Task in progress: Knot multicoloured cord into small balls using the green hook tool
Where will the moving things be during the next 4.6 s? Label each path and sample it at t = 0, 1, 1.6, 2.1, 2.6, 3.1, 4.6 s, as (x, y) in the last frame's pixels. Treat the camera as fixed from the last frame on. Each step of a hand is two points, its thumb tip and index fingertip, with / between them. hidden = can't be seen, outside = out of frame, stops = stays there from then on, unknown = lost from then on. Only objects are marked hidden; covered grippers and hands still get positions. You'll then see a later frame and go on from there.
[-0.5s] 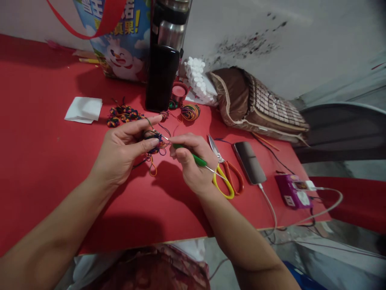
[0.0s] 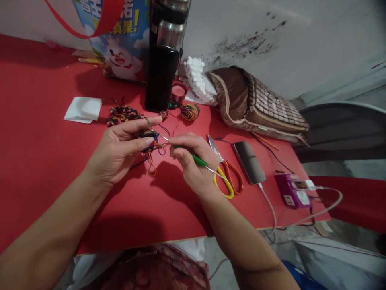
green-handled hook tool: (195, 159) (199, 159) (188, 141) (187, 145) (185, 154) (198, 142) (180, 149)
multicoloured knotted cord piece with trailing cord: (151, 141) (139, 145) (157, 140) (155, 145) (157, 144) (175, 142) (159, 140)
left hand: (162, 139)/(161, 119) (146, 139)/(155, 130) (170, 140)/(165, 124) (168, 143)/(167, 126) (171, 146)/(164, 126) (164, 141)/(164, 131) (168, 146)/(164, 138)
right hand: (172, 151)/(167, 143) (175, 157)/(167, 150) (185, 126)/(172, 135) (183, 128)/(170, 139) (164, 147)/(162, 141) (177, 137)/(182, 135) (164, 142)/(165, 134)

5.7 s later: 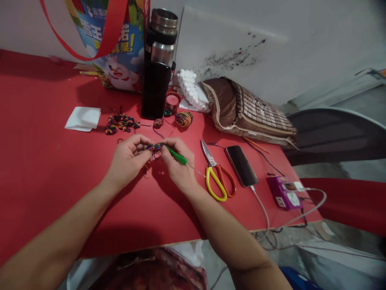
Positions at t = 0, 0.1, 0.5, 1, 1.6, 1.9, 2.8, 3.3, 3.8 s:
green-handled hook tool: (176, 155) (180, 155) (186, 146) (183, 147) (175, 160) (190, 147) (188, 159) hidden hidden
multicoloured knotted cord piece with trailing cord: (156, 148) (157, 147) (171, 140) (169, 145) (155, 153) (154, 153) (140, 149) (154, 155) (156, 148)
left hand: (158, 152)/(154, 147) (158, 152)/(156, 146) (158, 146)/(154, 150) (158, 142)/(151, 139) (161, 154)/(160, 153) (157, 153)/(159, 158) (148, 147)/(142, 158) (158, 154)/(158, 169) (160, 148)/(153, 152)
right hand: (160, 146)/(158, 147) (163, 143)/(161, 143) (168, 139)/(169, 135) (166, 142)/(164, 139) (159, 150)/(149, 141) (173, 135)/(164, 131) (194, 152)/(185, 147) (156, 156)/(162, 153) (160, 147)/(165, 152)

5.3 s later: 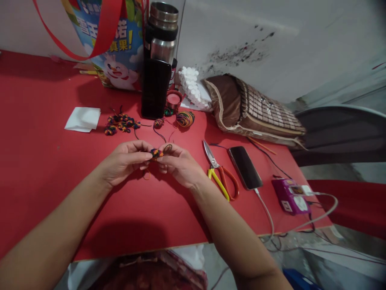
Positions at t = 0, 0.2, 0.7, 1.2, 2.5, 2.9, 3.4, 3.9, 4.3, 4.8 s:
multicoloured knotted cord piece with trailing cord: (156, 153) (156, 154) (156, 153) (155, 157) (156, 150) (157, 148) (156, 149) (153, 151) (157, 157) (158, 161)
left hand: (155, 156)/(152, 153) (157, 158)/(153, 155) (158, 153)/(154, 154) (158, 154)/(154, 157) (154, 153)/(154, 141) (156, 152)/(157, 148) (154, 146)/(152, 153) (157, 156)/(151, 152) (160, 159)/(154, 156) (160, 164)/(154, 161)
right hand: (156, 159)/(161, 153) (155, 159)/(160, 153) (156, 159)/(162, 155) (156, 157)/(162, 155) (161, 151)/(163, 149) (161, 148)/(162, 149) (161, 148)/(164, 150) (158, 154)/(161, 151) (157, 162)/(160, 157) (159, 164)/(162, 161)

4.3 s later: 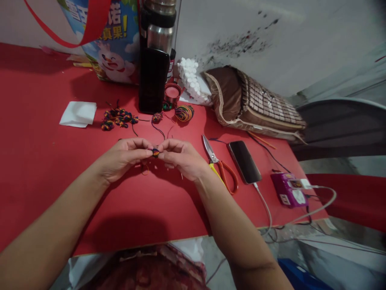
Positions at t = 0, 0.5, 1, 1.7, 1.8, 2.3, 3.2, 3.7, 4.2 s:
left hand: (158, 154)/(152, 151) (158, 159)/(152, 157) (159, 158)/(153, 153) (158, 162)/(153, 158) (158, 161)/(152, 156) (160, 153)/(152, 156) (164, 157)/(155, 155) (160, 152)/(156, 154) (158, 145)/(155, 149)
right hand: (155, 157)/(159, 152) (158, 159)/(161, 156) (154, 158)/(158, 156) (155, 157)/(159, 156) (154, 155)/(159, 155) (153, 155)/(158, 152) (159, 155)/(162, 154) (160, 153)/(160, 151) (161, 150)/(162, 147)

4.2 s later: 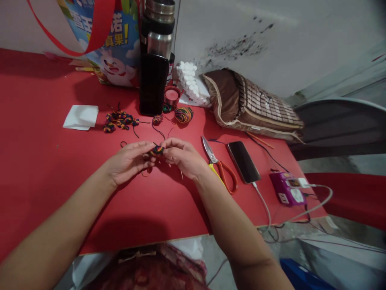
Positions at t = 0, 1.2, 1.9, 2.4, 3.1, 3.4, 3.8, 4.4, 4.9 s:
multicoloured knotted cord piece with trailing cord: (157, 151) (153, 148) (154, 150) (169, 134) (155, 152) (145, 137) (151, 140) (153, 144) (154, 144)
left hand: (159, 147)/(156, 151) (156, 149)/(152, 150) (156, 145)/(155, 143) (162, 159)/(159, 162) (159, 150)/(149, 149) (147, 142)/(138, 136) (153, 143)/(145, 139) (155, 146)/(149, 143) (157, 147)/(151, 146)
right hand: (162, 151)/(163, 148) (169, 139)/(166, 127) (156, 147)/(161, 150) (172, 132)/(176, 139) (157, 147)/(160, 149) (173, 134)/(175, 136) (155, 146)/(158, 141) (157, 142)/(158, 146) (159, 143)/(159, 144)

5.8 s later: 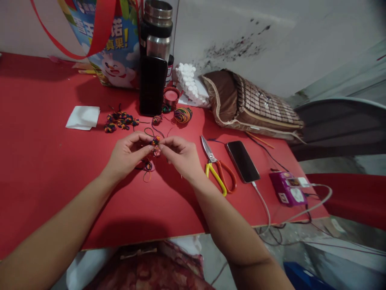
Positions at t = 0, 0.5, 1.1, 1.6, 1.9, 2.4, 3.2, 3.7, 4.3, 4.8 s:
multicoloured knotted cord piece with trailing cord: (156, 143) (160, 143) (149, 143) (141, 150) (112, 146) (125, 140) (120, 153) (125, 146) (127, 148) (129, 150)
scissors with yellow and red handles: (216, 166) (216, 166) (216, 166) (216, 166) (216, 166) (216, 166) (214, 166) (216, 167) (215, 167) (231, 165)
left hand: (157, 147)/(154, 144) (148, 142)/(152, 142) (149, 140)/(147, 136) (141, 139)/(148, 137) (128, 130)/(124, 124) (142, 143)/(137, 141) (140, 142)/(131, 145) (142, 142)/(137, 143) (147, 150)/(143, 153) (142, 134)/(135, 136)
right hand: (158, 145)/(158, 146) (158, 142)/(163, 144) (163, 140)/(161, 138) (148, 167)/(144, 144) (183, 132)/(179, 123) (198, 156)/(198, 160) (214, 173)/(218, 163) (215, 169)/(220, 164) (213, 168)/(221, 164) (223, 168)/(226, 161)

